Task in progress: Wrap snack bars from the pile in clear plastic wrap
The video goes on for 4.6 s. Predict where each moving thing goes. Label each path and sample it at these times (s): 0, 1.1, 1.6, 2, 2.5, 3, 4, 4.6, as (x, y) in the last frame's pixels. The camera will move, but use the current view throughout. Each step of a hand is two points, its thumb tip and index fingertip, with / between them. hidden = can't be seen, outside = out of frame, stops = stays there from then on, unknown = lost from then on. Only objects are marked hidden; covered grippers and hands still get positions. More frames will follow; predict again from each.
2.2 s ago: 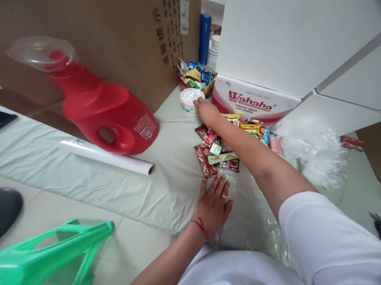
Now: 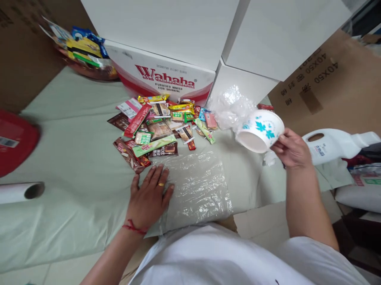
white cup with blue flowers: (260, 131) (264, 108) (264, 108) (264, 108) (264, 108) (264, 108) (264, 108) hidden
translucent pink bowl: (89, 66) (89, 66) (89, 66) (89, 66) (89, 66) (77, 76) (140, 92) (302, 65)
right hand: (278, 136)/(280, 136) (264, 136)/(268, 131) unknown

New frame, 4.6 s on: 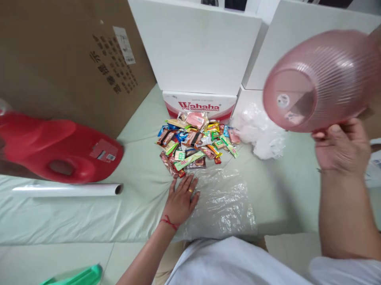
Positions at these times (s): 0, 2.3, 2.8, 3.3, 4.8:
white cup with blue flowers: hidden (310, 139) (301, 127) (289, 113) (289, 113)
translucent pink bowl: (321, 82) (305, 138) (298, 129) (289, 118) (289, 118)
right hand: (323, 125)/(325, 121) (314, 151)/(319, 147) unknown

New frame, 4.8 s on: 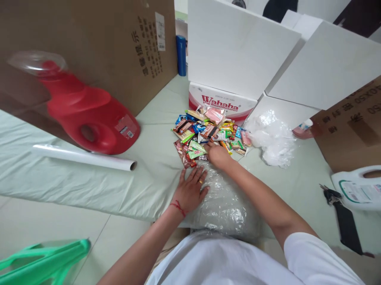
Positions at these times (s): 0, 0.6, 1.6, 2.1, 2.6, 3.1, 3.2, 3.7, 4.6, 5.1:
long light green snack bar: (199, 152) (224, 165) (218, 193) (221, 188) stops
white snack bar: hidden hidden hidden hidden hidden (221, 144) (219, 145) (212, 169) (210, 165) (228, 153)
right hand: (207, 153)/(204, 148) (226, 174)/(231, 174) (224, 196)/(220, 188) (224, 191)/(222, 179) (203, 142)/(201, 131) (223, 134)/(221, 131) (220, 140)/(218, 134) (221, 156)/(218, 149) (211, 165)/(209, 157) (225, 152)/(225, 152)

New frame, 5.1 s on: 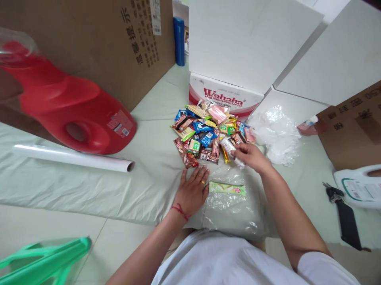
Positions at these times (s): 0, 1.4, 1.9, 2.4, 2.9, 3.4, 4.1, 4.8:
slim yellow snack bar: (225, 155) (225, 155) (225, 155) (225, 155) (225, 155) (230, 158) (225, 196) (224, 198)
white snack bar: (232, 152) (231, 142) stops
pink snack in clear packet: (217, 113) (232, 120) (238, 120) (238, 120) hidden hidden hidden hidden
green-edged wafer packet: (198, 112) (198, 112) (204, 115) (213, 119) (221, 122) stops
right hand: (230, 151)/(229, 151) (236, 125)/(235, 115) (214, 123)/(213, 112) unknown

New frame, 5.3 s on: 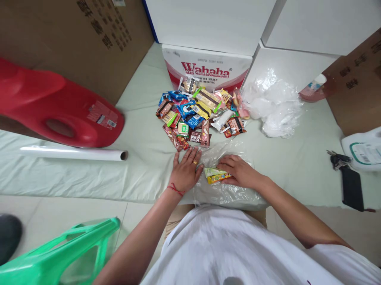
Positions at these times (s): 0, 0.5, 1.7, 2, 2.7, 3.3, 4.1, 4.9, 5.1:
long light green snack bar: (218, 171) (222, 166) (222, 166) (228, 165) (219, 171) (218, 167) (213, 166) (217, 161) (218, 161)
slim yellow snack bar: (219, 177) (222, 176) (222, 176) (229, 174) (220, 177) (210, 178) (213, 173) (222, 167) (223, 167)
clear plastic wrap sheet: (224, 176) (224, 176) (215, 162) (220, 160) (212, 166) (217, 172) (213, 169) (220, 165) (222, 164)
left hand: (202, 165)/(203, 151) (196, 165)/(198, 150) (181, 170)/(180, 166) (223, 182)/(228, 172) (218, 179)/(222, 172) (190, 172)/(192, 164) (199, 180)/(194, 184) (220, 181)/(216, 163) (218, 179)/(216, 163)
right hand: (220, 184)/(215, 167) (247, 200)/(242, 191) (241, 155)/(240, 158) (242, 148)/(240, 149) (221, 171)/(218, 172) (221, 187)/(215, 187) (216, 196)/(219, 194) (237, 154)/(238, 156) unknown

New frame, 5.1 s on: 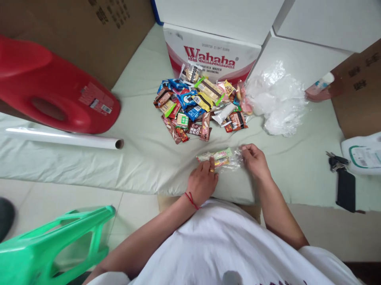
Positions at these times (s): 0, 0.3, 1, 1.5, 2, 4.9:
long light green snack bar: (216, 155) (218, 154) (217, 154) (224, 152) (220, 152) hidden
slim yellow snack bar: (221, 162) (222, 162) (223, 160) (226, 158) (221, 152) hidden
left hand: (215, 174)/(214, 157) (214, 169)/(217, 159) (213, 178)/(219, 159) (214, 159)/(218, 152) (226, 162)/(228, 152) unknown

